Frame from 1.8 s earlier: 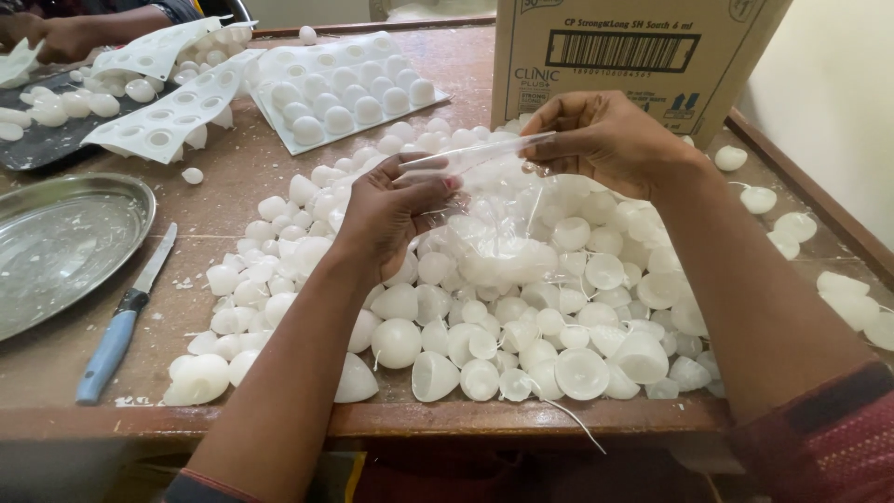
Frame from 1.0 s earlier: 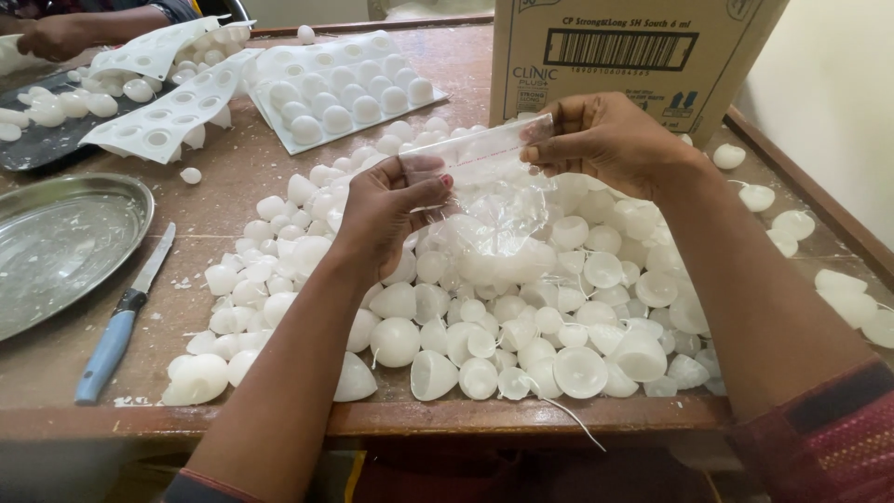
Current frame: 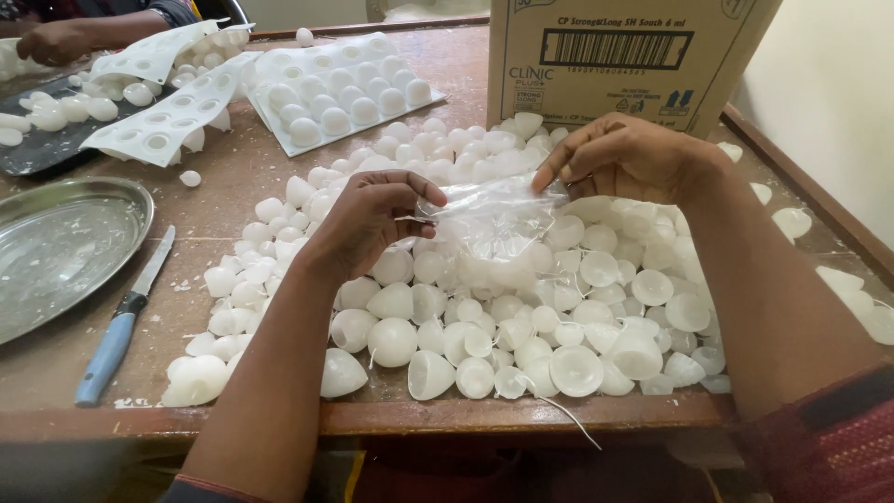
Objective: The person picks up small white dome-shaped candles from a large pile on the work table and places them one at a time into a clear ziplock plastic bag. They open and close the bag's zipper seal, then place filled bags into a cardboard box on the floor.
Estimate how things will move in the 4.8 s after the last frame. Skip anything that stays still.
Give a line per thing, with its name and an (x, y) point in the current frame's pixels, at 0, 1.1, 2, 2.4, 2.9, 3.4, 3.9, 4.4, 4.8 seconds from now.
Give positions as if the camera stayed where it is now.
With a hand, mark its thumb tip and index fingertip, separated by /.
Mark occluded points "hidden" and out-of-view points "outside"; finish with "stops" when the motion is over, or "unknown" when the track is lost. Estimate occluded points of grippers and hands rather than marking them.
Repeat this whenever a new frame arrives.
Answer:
small clear bag of white candles: (496, 235) (482, 192) (476, 189) (478, 190) (381, 304) outside outside outside outside
left hand: (415, 198)/(431, 202) (451, 192)/(460, 161) (444, 182)/(460, 153) (454, 191)/(470, 189) (376, 376)/(384, 311) outside outside outside outside
right hand: (564, 161)/(544, 177) (514, 180)/(503, 172) (508, 163)/(497, 150) (505, 151)/(495, 150) (412, 312)/(389, 245) outside outside outside outside

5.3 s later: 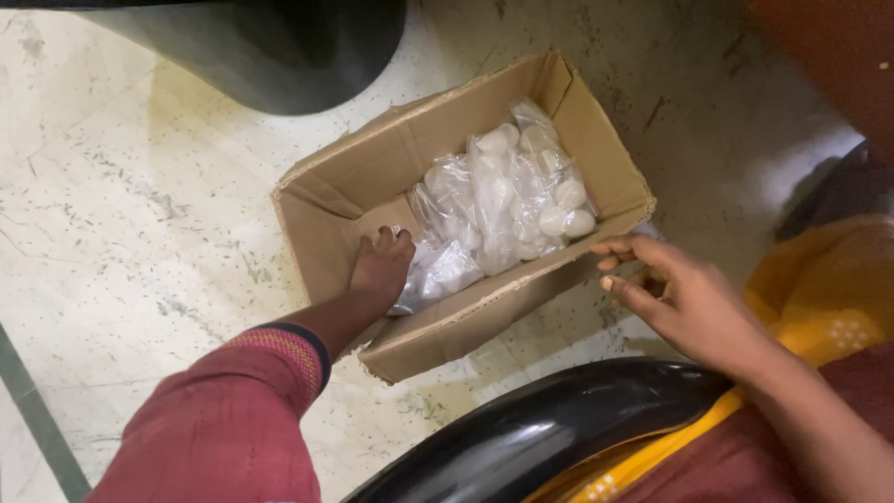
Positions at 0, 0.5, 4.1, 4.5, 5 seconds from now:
left hand: (399, 268)/(403, 244) (399, 275)/(402, 244) outside unknown
right hand: (607, 288)/(600, 249) (619, 289)/(613, 244) outside unknown

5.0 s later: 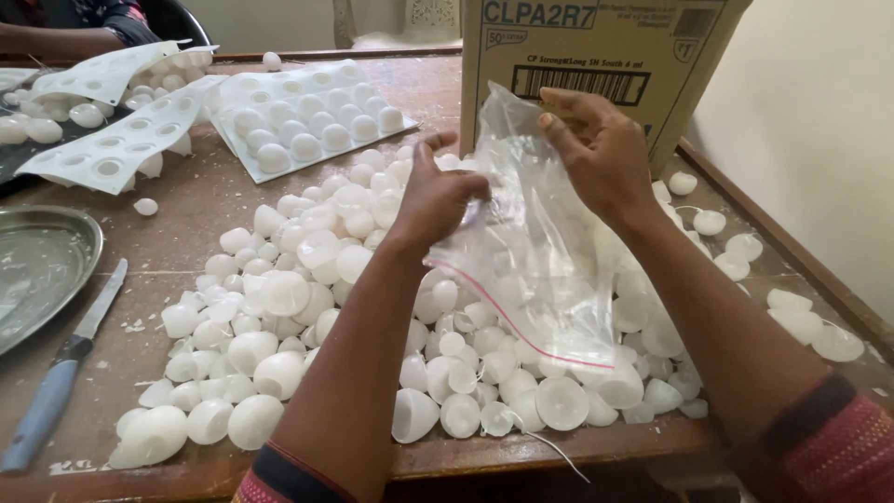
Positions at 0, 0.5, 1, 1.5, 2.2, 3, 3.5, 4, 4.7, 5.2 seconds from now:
clear ziplock bag with red stripe: (534, 245) (428, 127) (604, 147) (517, 261) (486, 313) (541, 252) (542, 290) (458, 278) outside outside
left hand: (481, 187)/(455, 140) (369, 150)/(375, 140) (476, 173)/(494, 202) (466, 161)/(466, 185) (478, 190)/(469, 183) (410, 115)/(419, 115) (456, 157)/(455, 177) (438, 154)/(461, 133) outside/(304, 438) outside
right hand: (546, 121)/(549, 93) (497, 182)/(500, 174) (556, 148)/(547, 152) (522, 220)/(513, 195) (556, 129)/(532, 149) (546, 145)/(522, 162) (535, 134)/(514, 156) (510, 164)/(484, 154) (421, 416)/(430, 402) (426, 486)/(438, 451)

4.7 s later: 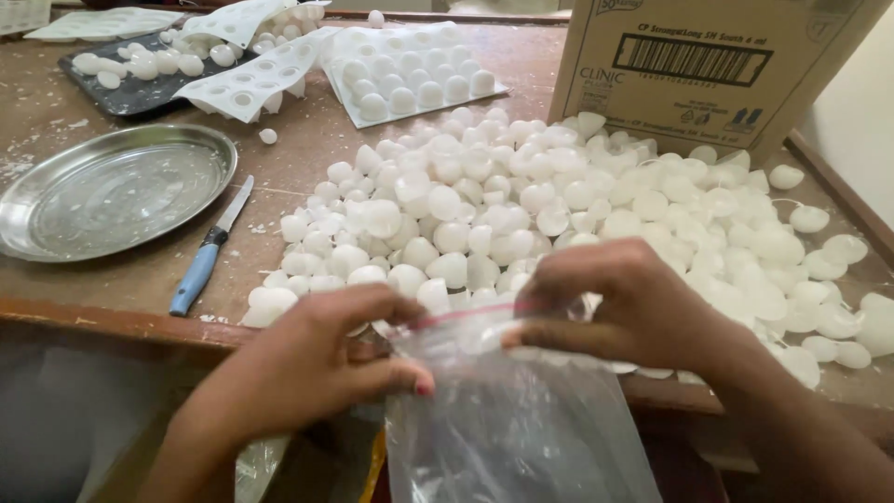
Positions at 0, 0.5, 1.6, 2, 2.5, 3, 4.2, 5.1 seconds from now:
clear ziplock bag with red stripe: (510, 412) (475, 467) (458, 460) (460, 462) (445, 462) (444, 470) (487, 451) (503, 476)
white dome-shaped candle: (433, 296) (433, 296) (442, 496) outside outside outside hidden hidden
white dome-shaped candle: hidden (395, 314) (395, 314) (395, 314) (425, 303) outside hidden hidden
left hand: (424, 387)/(423, 331) (400, 411)/(409, 393) (419, 443)/(425, 424) (411, 463)/(408, 453) (395, 451)/(399, 442) (393, 455)/(395, 444) (409, 405)/(423, 347) (538, 422)/(536, 407)
right hand: (520, 333)/(527, 325) (518, 392)/(526, 371) (500, 371)/(459, 353) (445, 311)/(417, 288) (441, 323)/(437, 275) (423, 299)/(404, 262) (599, 391)/(601, 358) (579, 425)/(570, 388)

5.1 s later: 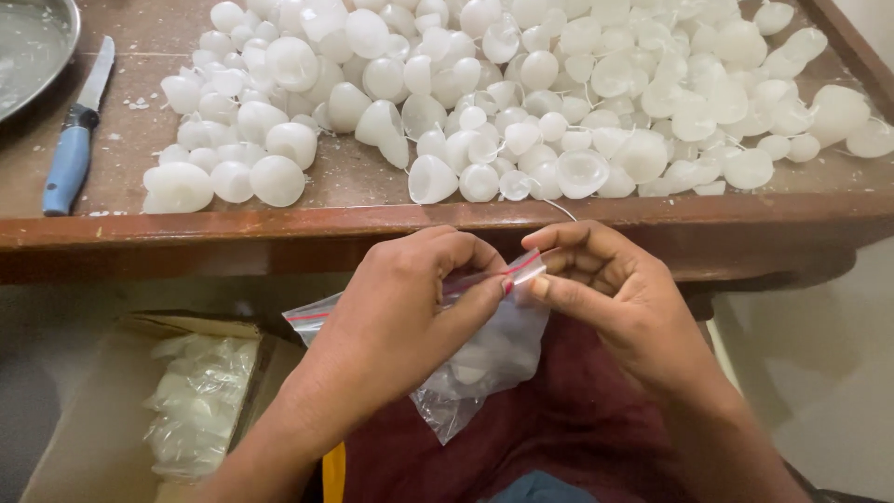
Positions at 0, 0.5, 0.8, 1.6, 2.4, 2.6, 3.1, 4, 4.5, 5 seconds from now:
clear ziplock bag with red stripe: (468, 349) (465, 338) (456, 339) (455, 338) (455, 341) (454, 343) (456, 344) (461, 334) (462, 326) (457, 326)
left hand: (500, 288)/(496, 275) (479, 260)/(472, 237) (490, 273)/(468, 272) (491, 268)/(472, 261) (487, 264)/(471, 249) (486, 264)/(472, 252) (490, 262)/(465, 249) (484, 257)/(463, 238) (474, 245)/(458, 237) (470, 248)/(457, 236)
right hand: (542, 287)/(531, 252) (530, 248)/(517, 241) (528, 254)/(513, 249) (526, 255)/(514, 247) (526, 252)/(514, 246) (525, 246)/(515, 246) (525, 243)/(516, 241) (529, 233)/(525, 224) (506, 242)/(501, 229) (509, 240)/(503, 231)

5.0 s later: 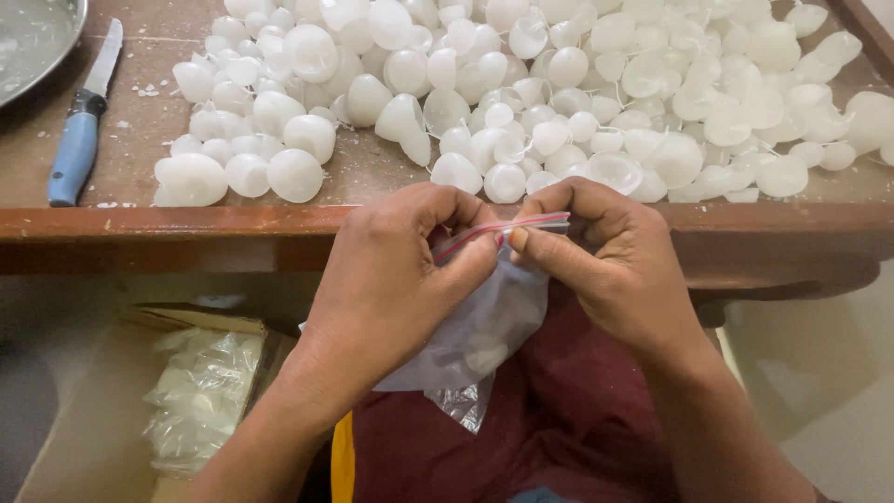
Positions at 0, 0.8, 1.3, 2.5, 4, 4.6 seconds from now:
clear ziplock bag with red stripe: (472, 324) (448, 315) (456, 321) (468, 320) (474, 322) (483, 313)
left hand: (489, 243)/(474, 230) (462, 239)/(444, 215) (462, 247)/(443, 230) (466, 256)/(450, 236) (485, 261)/(455, 242) (478, 249)/(449, 229)
right hand: (527, 236)/(521, 227) (545, 211)/(535, 201) (508, 238)/(501, 228) (524, 239)/(520, 231) (519, 244)/(511, 240) (529, 233)/(528, 226)

